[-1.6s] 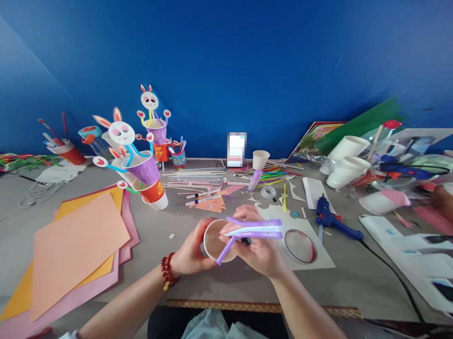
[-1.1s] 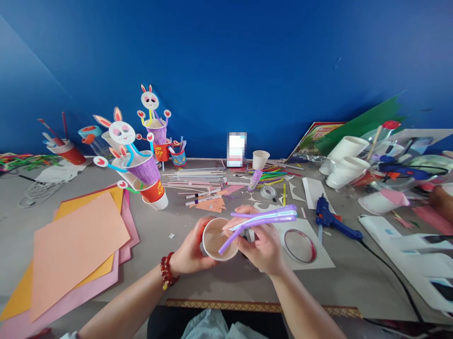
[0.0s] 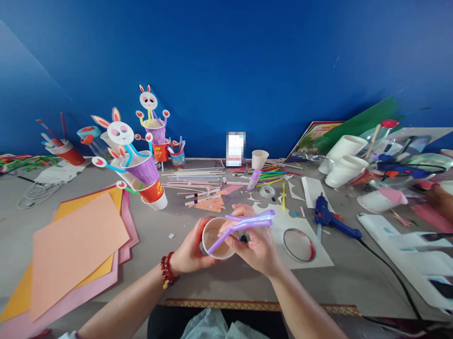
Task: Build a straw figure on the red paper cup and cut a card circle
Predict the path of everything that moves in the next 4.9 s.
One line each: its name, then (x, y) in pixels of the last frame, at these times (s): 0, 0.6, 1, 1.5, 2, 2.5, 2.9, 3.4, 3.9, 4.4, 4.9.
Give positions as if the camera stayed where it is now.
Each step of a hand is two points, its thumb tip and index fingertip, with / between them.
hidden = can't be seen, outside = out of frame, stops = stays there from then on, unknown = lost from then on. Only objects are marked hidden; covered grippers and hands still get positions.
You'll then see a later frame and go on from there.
purple and blue straw bundle: (244, 223) (238, 221) (237, 222) (236, 203) (233, 209) (229, 210) (231, 210) (232, 215) (235, 217) (233, 215) (236, 220)
left hand: (221, 259)/(218, 222) (222, 259)/(219, 222) (224, 260)/(222, 221) (226, 272)/(227, 225) (225, 272)/(232, 232) (222, 264)/(228, 233) (224, 268)/(230, 231) (224, 268)/(228, 228) (223, 268)/(229, 230) (221, 265)/(222, 220) (222, 259)/(218, 226)
right hand: (226, 232)/(221, 234) (222, 230)/(224, 229) (222, 232)/(227, 235) (238, 218)/(238, 208) (228, 225)/(233, 227) (224, 226)/(227, 228) (229, 220)/(227, 220) (229, 223)/(229, 228) (229, 226)/(232, 232) (225, 226)/(223, 228) (227, 224)/(219, 220)

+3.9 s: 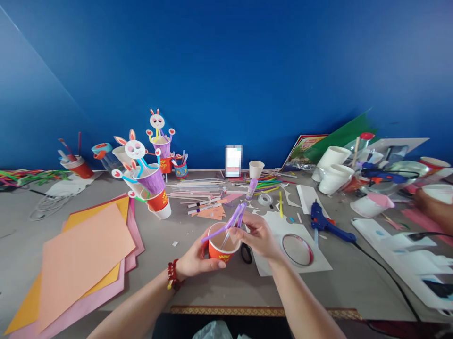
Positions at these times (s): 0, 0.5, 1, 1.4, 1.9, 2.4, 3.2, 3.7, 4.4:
red paper cup: (223, 244) (220, 244) (217, 241) (217, 242) (210, 238) stops
purple and blue straw bundle: (234, 219) (233, 218) (235, 222) (236, 221) (230, 217) (230, 219) (229, 218) (232, 229) (231, 227)
left hand: (226, 268)/(230, 234) (224, 265)/(223, 225) (224, 260)/(220, 230) (223, 257)/(221, 230) (216, 254)/(212, 224) (215, 257)/(210, 224) (212, 252)/(206, 223) (215, 252)/(208, 223) (214, 248)/(208, 224)
right hand: (229, 228)/(232, 234) (226, 228)/(224, 230) (228, 225)/(220, 223) (229, 225)/(219, 222) (224, 246)/(219, 222) (221, 245)/(221, 231) (221, 239)/(226, 231) (226, 239)/(227, 237) (226, 234)/(227, 236)

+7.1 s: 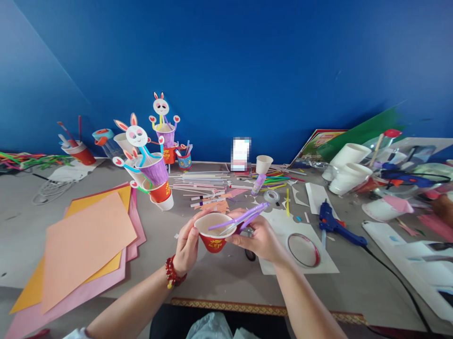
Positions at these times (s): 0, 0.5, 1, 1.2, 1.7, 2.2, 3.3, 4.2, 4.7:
red paper cup: (214, 233) (215, 233) (215, 232) (216, 232) (216, 232) (221, 244) (219, 247) (216, 246) (215, 243)
purple and blue straw bundle: (242, 218) (242, 216) (242, 216) (242, 217) (239, 212) (295, 195) (207, 200) stops
left hand: (194, 226)/(204, 209) (199, 231)/(205, 211) (198, 228)/(206, 212) (198, 227)/(206, 212) (213, 241)/(215, 216) (219, 256)/(223, 228) (218, 246)/(215, 225) (212, 233)/(215, 224) (212, 235)/(209, 229)
right hand: (227, 237)/(226, 227) (227, 236)/(227, 228) (227, 235)/(228, 227) (227, 234)/(230, 230) (228, 234)/(228, 218) (300, 190)/(292, 191) (318, 219)/(314, 217) (255, 236)/(242, 231) (252, 233)/(244, 233)

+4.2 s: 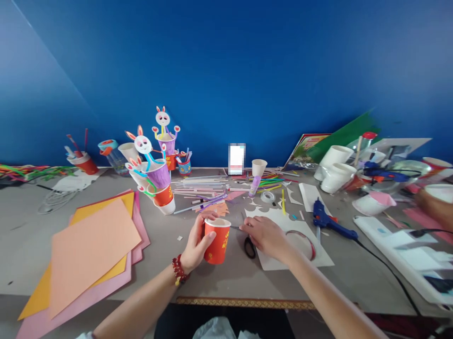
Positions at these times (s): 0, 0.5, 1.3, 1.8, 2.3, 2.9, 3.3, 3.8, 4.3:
red paper cup: (217, 241) (216, 239) (224, 240) (227, 226) (224, 228) (223, 230) (222, 230) (222, 231) (216, 242)
black-handled scissors: (248, 236) (243, 231) (252, 211) (249, 216) (250, 222) (248, 222) (249, 222) (247, 225) (250, 237)
left hand: (213, 229)/(215, 221) (213, 231)/(210, 226) (217, 229)/(216, 236) (219, 225)/(226, 229) (214, 224)/(218, 228) (216, 224)/(220, 227) (216, 224)/(220, 227) (216, 225)/(220, 227) (217, 225)/(219, 232)
right hand: (253, 234)/(241, 230) (250, 231)/(243, 231) (244, 210)/(242, 214) (233, 219)/(234, 219) (235, 222)/(233, 225) (233, 222)/(233, 226) (234, 222)/(233, 226) (233, 225)/(231, 228) (234, 234)/(230, 241)

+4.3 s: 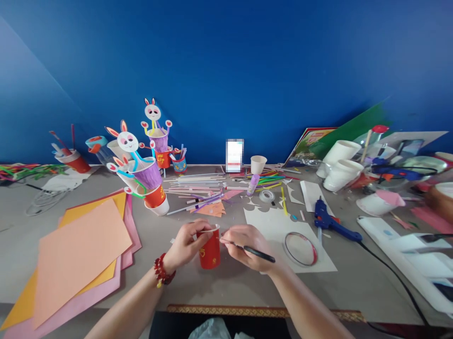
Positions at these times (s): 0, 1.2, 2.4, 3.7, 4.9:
red paper cup: (209, 248) (222, 215) (216, 231) (222, 212) (217, 220)
black-handled scissors: (244, 248) (254, 226) (247, 227) (252, 222) (254, 221)
left hand: (210, 230)/(213, 237) (220, 215)/(222, 221) (218, 217)/(220, 225) (220, 220)/(229, 213) (223, 229)/(224, 204)
right hand: (228, 241)/(224, 249) (241, 221)/(237, 224) (235, 227)/(231, 231) (238, 220)/(232, 223) (240, 218)/(236, 223)

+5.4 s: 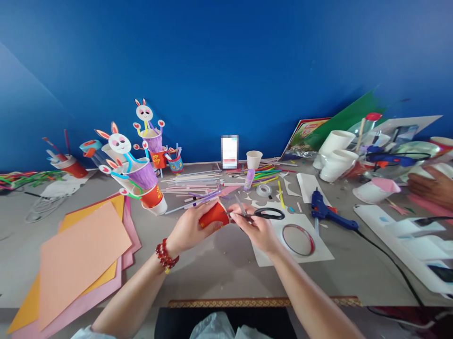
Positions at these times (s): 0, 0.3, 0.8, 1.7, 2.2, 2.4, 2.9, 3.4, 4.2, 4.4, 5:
red paper cup: (214, 216) (212, 219) (214, 210) (219, 207) (224, 203) (225, 196) (220, 194) (216, 195) (208, 208) (209, 206) (212, 212)
black-handled scissors: (251, 215) (248, 217) (259, 208) (252, 212) (254, 215) (250, 227) (249, 219) (249, 225) (247, 215) (247, 227) (245, 213)
left hand: (219, 222)/(220, 199) (218, 227)/(222, 206) (199, 207)/(214, 187) (221, 219)/(221, 223) (223, 219)/(227, 215) (219, 214)/(221, 214) (220, 216)/(222, 220) (198, 201)/(199, 198) (219, 227)/(205, 195) (214, 217)/(213, 199) (220, 231)/(211, 197)
right hand: (234, 214)/(231, 219) (232, 218)/(229, 226) (242, 206)/(239, 212) (237, 208)/(239, 219) (237, 210)/(236, 218) (234, 218)/(231, 224) (232, 213)/(229, 217) (234, 216)/(229, 221) (232, 214)/(229, 219) (230, 222)/(225, 226) (229, 214)/(229, 224)

